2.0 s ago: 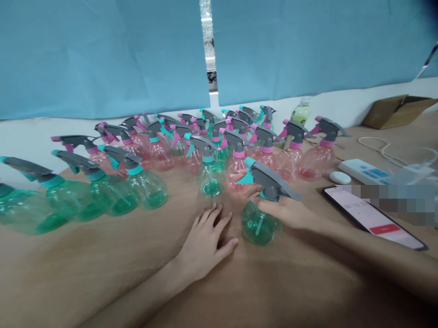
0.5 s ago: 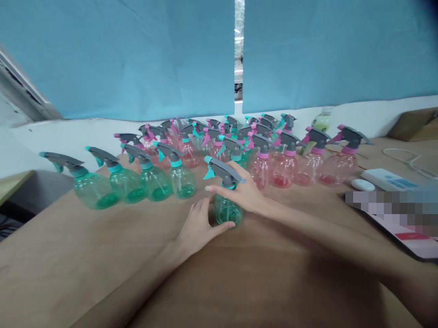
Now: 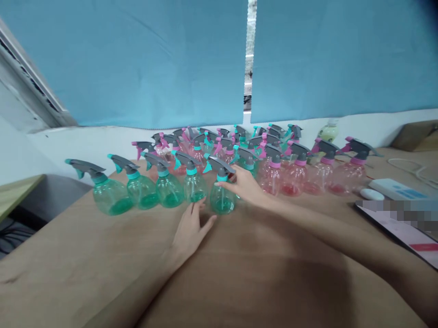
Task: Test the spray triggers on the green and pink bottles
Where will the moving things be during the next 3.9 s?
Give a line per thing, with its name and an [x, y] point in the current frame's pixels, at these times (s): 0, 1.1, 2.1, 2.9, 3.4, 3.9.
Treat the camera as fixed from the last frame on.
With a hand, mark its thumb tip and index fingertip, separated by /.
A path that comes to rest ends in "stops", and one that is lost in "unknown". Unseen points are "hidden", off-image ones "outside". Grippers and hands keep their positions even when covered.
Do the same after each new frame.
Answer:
green spray bottle: [222, 189] [221, 177] stops
green spray bottle: [245, 163] [245, 163] [271, 204] [330, 232] [320, 222] [310, 214]
left hand: [213, 216]/[206, 200] [213, 217]/[214, 213] [264, 228]/[248, 197] [332, 260]/[319, 218] [281, 241]/[276, 212] [274, 235]/[268, 212]
right hand: [217, 184]/[222, 178] [234, 180]/[232, 176] [260, 172]/[258, 168] [334, 229]/[317, 188] unknown

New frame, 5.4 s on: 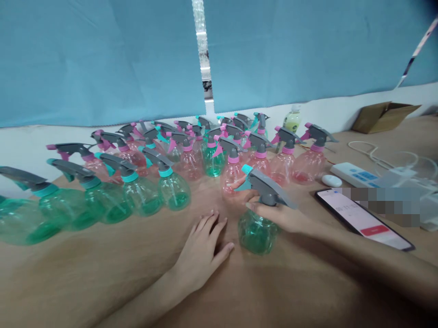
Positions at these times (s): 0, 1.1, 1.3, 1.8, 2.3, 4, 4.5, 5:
right hand: [254, 208]/[249, 207] [257, 207]/[255, 207] [258, 208]/[254, 205] [252, 208]/[237, 192] [252, 208]/[235, 185] [250, 207]/[236, 189] stops

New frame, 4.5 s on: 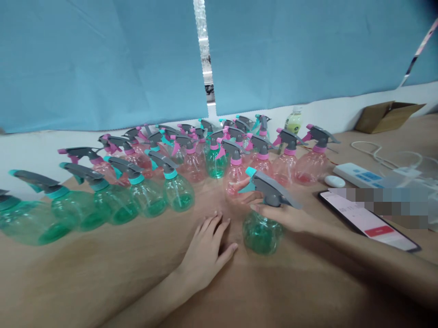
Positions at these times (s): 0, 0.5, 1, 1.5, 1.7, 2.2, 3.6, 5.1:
right hand: [253, 208]/[239, 188] [254, 207]/[242, 189] [256, 208]/[250, 202] [256, 207]/[247, 195] [251, 205]/[242, 190] [246, 204]/[239, 191] unknown

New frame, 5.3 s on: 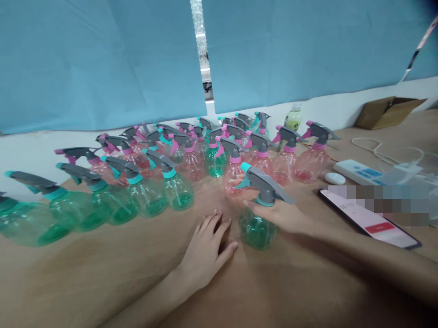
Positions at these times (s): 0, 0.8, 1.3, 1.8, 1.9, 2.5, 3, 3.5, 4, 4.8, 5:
green spray bottle: [260, 214] [260, 214] [260, 214] [260, 214] [260, 214] [261, 215] [254, 215] [251, 216] [245, 211] [205, 180] [204, 179]
left hand: [236, 244]/[232, 221] [235, 244]/[232, 222] [235, 244]/[232, 222] [235, 244]/[232, 223] [235, 244]/[232, 223] [235, 244]/[232, 223] [235, 243]/[231, 222] [235, 244]/[232, 225] [224, 248]/[223, 229] [202, 245]/[207, 237] [201, 245]/[207, 236]
right hand: [248, 201]/[238, 182] [245, 203]/[239, 179] [246, 203]/[241, 199] [248, 203]/[242, 196] [249, 203]/[243, 192] [250, 203]/[243, 190] [242, 204]/[236, 180] [238, 217]/[233, 173] [246, 225]/[248, 198] [204, 186]/[209, 168] [202, 186]/[209, 166]

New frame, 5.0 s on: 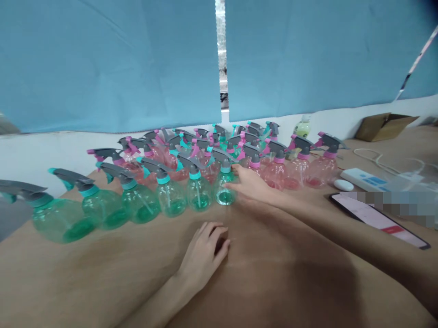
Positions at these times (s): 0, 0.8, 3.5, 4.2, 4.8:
pink spray bottle: [253, 168] [257, 173] [296, 200] [294, 202] [294, 203]
left hand: [227, 241]/[231, 233] [233, 228]/[238, 222] [259, 232]/[254, 213] stops
right hand: [225, 186]/[229, 168] [252, 179]/[256, 160] [288, 195]/[284, 184] [286, 198]/[280, 185] [286, 198]/[281, 187]

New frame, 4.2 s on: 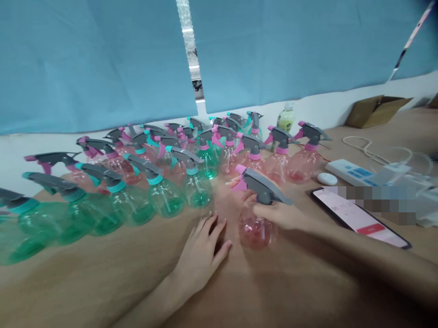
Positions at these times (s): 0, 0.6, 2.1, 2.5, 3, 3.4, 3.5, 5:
right hand: [253, 206]/[245, 192] [254, 206]/[247, 194] [258, 205]/[256, 197] [257, 206]/[250, 192] [256, 207]/[244, 188] unknown

